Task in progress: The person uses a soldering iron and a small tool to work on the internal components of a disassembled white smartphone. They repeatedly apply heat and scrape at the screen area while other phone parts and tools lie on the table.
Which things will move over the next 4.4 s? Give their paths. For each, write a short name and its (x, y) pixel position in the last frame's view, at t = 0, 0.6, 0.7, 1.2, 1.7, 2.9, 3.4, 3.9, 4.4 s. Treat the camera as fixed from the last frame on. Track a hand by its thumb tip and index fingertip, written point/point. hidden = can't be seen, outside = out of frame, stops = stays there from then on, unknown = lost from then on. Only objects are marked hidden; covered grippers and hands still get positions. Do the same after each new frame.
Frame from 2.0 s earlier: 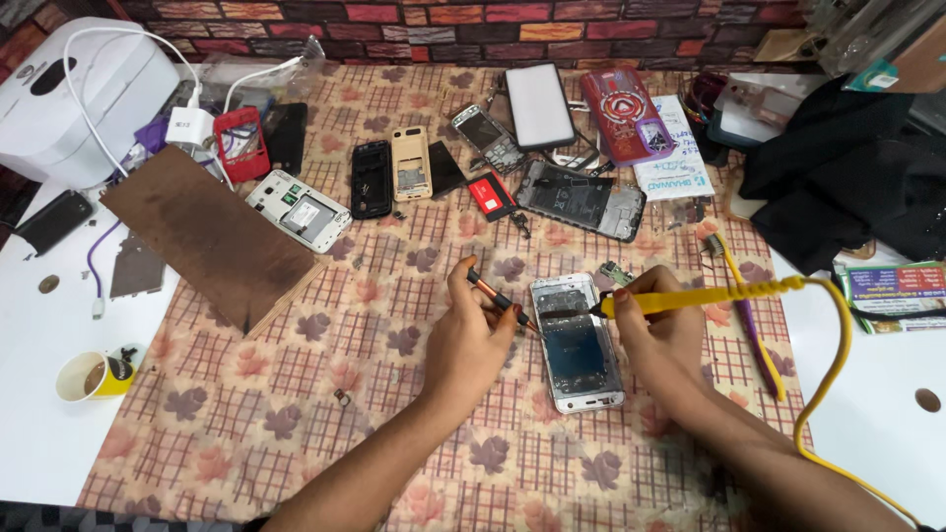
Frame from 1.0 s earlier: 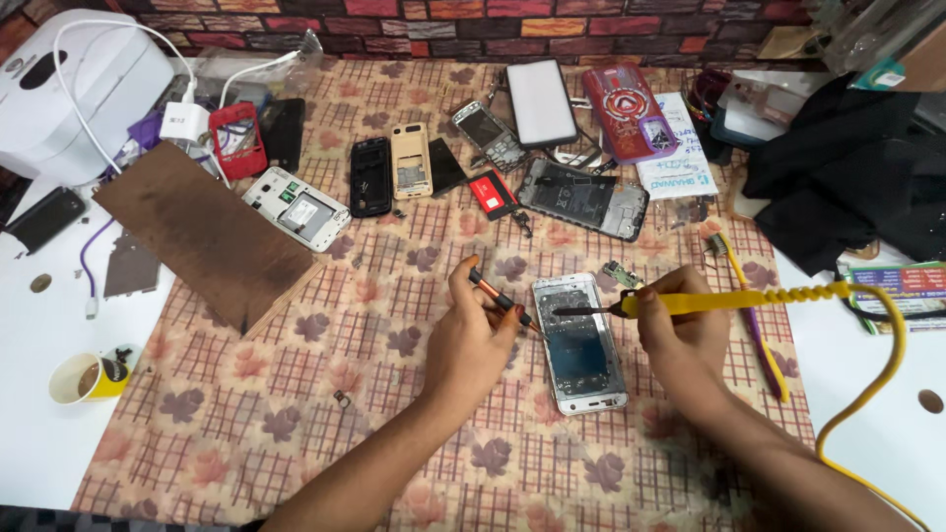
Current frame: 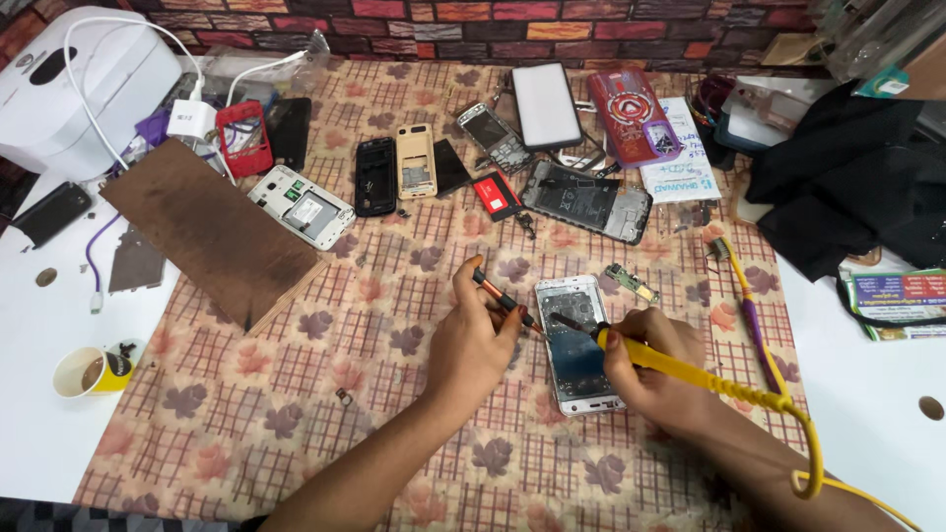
yellow soldering iron: (665, 364) (692, 301) (692, 301) (694, 296) (695, 289) (696, 294) (686, 323) (690, 300) (688, 310)
right hand: (611, 337)/(624, 335) (649, 288)/(649, 296) (647, 292)/(646, 297) (648, 284)/(649, 293) (654, 281)/(653, 291) (653, 282)/(652, 292) (629, 309)/(640, 313) (639, 288)/(644, 298) (637, 298)/(641, 307)

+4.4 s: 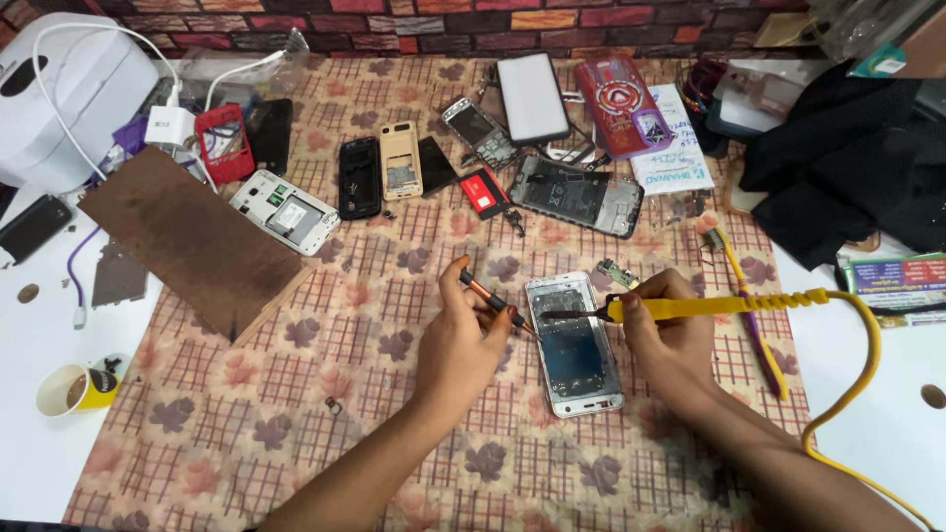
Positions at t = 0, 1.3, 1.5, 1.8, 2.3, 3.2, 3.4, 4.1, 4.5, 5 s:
yellow soldering iron: (680, 307) (680, 300) (685, 294) (685, 295) (681, 322) (687, 332) stops
right hand: (627, 296)/(632, 305) (632, 290)/(634, 300) (641, 289)/(641, 292) (639, 289)/(641, 293) (624, 307)/(637, 313) (625, 313)/(636, 321) stops

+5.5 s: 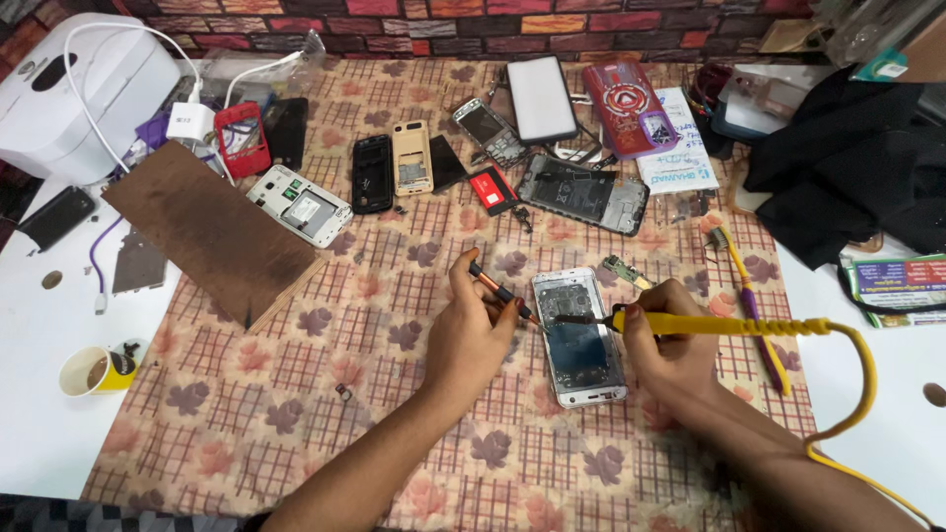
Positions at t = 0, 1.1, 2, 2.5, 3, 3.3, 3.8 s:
yellow soldering iron: (686, 324) (677, 333) (669, 345) (669, 343) (671, 341) (666, 350) (668, 341)
right hand: (630, 309)/(639, 318) (622, 314)/(630, 320) (609, 322)/(624, 322) stops

